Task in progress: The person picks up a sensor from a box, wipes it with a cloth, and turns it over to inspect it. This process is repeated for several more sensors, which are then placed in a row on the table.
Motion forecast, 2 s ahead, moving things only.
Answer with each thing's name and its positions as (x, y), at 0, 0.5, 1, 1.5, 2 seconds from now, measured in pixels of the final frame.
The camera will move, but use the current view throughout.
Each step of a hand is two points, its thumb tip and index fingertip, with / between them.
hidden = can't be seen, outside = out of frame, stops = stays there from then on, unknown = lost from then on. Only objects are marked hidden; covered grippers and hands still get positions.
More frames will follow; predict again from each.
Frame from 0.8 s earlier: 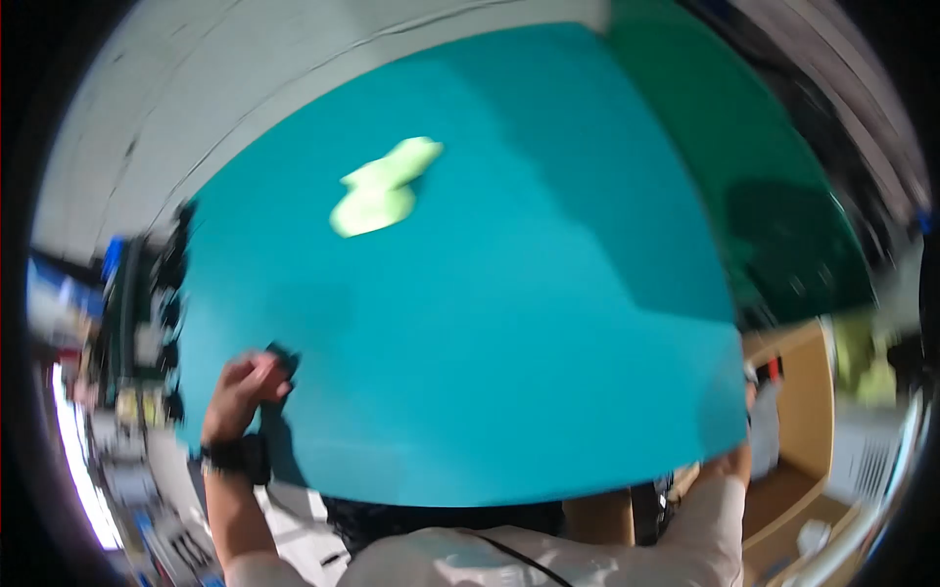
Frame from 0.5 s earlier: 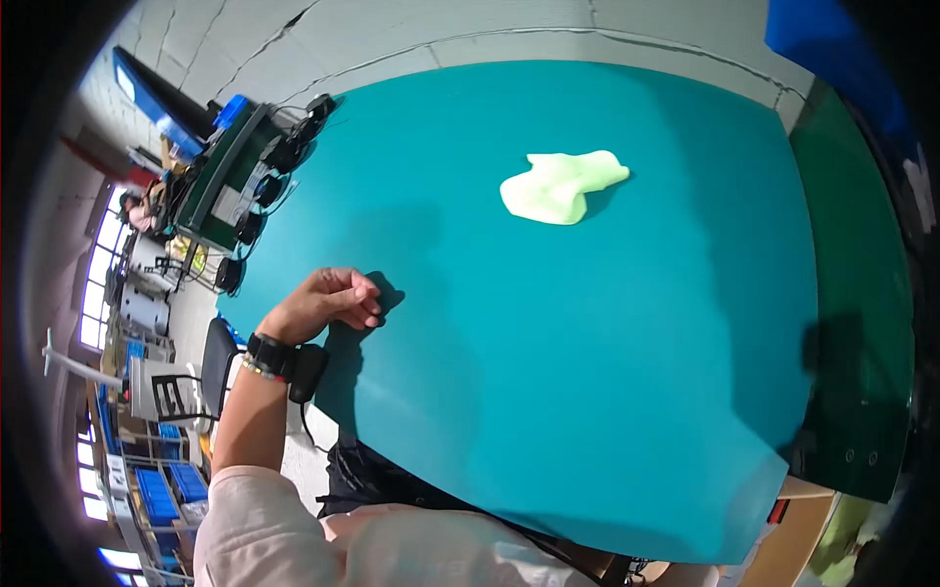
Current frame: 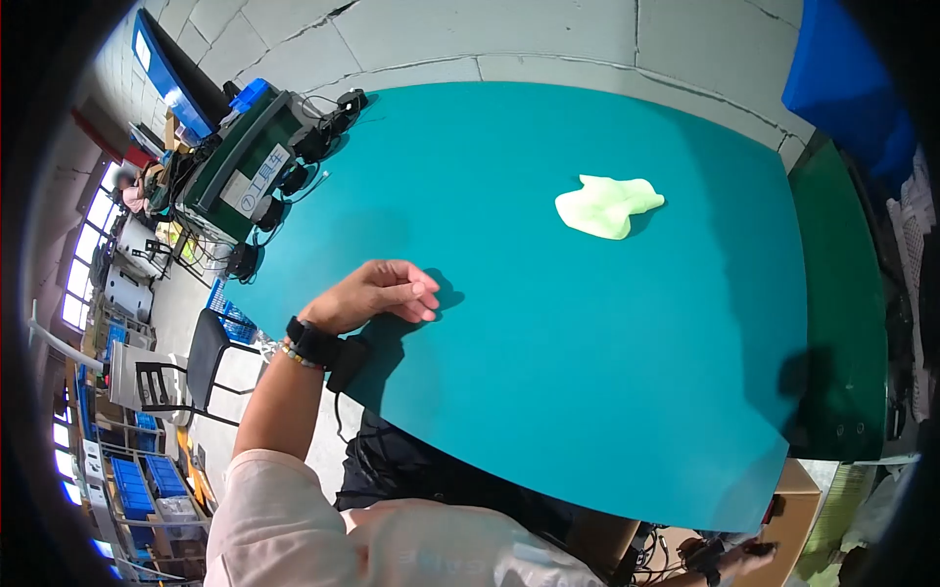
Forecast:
round black sensor with cable: (759, 549) (876, 504) (413, 222) (414, 219) (404, 203)
light green cloth: (605, 205) (605, 205) (605, 205) (605, 205) (473, 150)
left hand: (423, 285)/(433, 290) (387, 256)/(421, 253) (381, 215)/(421, 202) (403, 249)/(425, 196) (406, 238)/(404, 182)

